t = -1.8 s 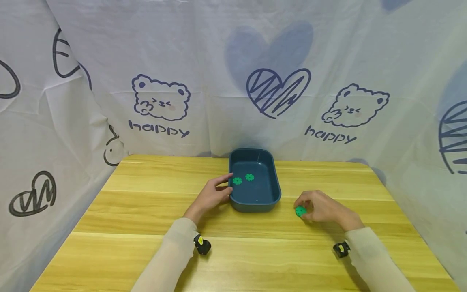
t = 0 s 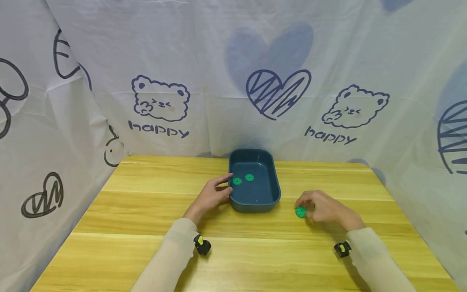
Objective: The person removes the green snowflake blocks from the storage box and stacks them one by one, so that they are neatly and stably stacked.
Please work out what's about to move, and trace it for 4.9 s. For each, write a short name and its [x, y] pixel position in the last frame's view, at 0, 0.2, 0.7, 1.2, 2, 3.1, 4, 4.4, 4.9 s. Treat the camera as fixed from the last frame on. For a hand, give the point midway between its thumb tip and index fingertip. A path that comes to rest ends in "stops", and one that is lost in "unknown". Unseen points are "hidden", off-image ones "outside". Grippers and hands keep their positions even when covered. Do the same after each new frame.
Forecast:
right hand: [295, 208] [296, 208] [296, 209] [296, 209] [273, 185] [240, 171] [235, 177] [237, 178] [239, 180]

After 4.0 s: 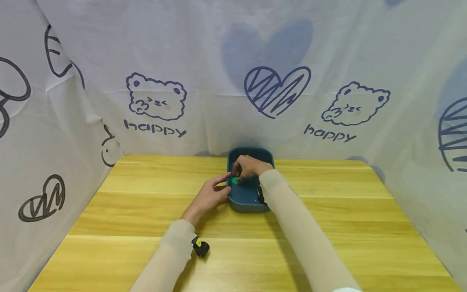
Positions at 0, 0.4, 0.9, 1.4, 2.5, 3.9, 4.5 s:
green snowflake block: [235, 181] [237, 181] [237, 184] [237, 185] [241, 174] [283, 194] [296, 200]
right hand: [233, 178] [235, 179] [237, 181] [237, 184] [241, 173] [280, 193] [292, 200]

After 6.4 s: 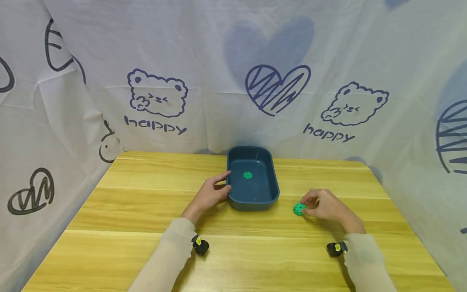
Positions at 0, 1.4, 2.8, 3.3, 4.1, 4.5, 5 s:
right hand: [297, 205] [296, 205] [289, 195] [268, 174] [242, 167] [242, 171] [241, 174]

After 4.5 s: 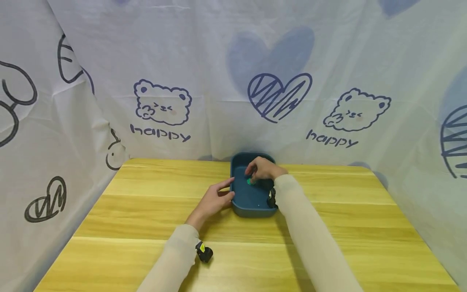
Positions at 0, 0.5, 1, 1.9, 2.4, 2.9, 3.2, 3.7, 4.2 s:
green snowflake block: [250, 182] [245, 183] [241, 185] [238, 185] [241, 186] stops
right hand: [246, 177] [244, 180] [241, 182] [237, 183] stops

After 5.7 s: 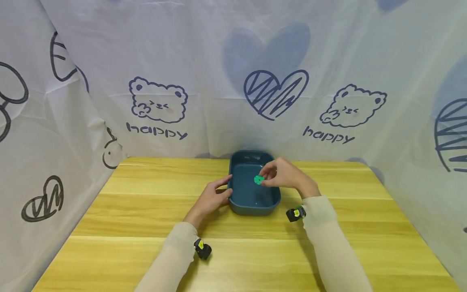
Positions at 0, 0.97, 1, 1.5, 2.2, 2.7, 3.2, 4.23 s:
green snowflake block: [259, 179] [286, 193] [288, 194] [298, 200] [302, 205] [301, 209] [300, 209] hidden
right hand: [258, 180] [285, 193] [286, 194] [296, 199] [299, 203] [298, 207] [296, 208] unknown

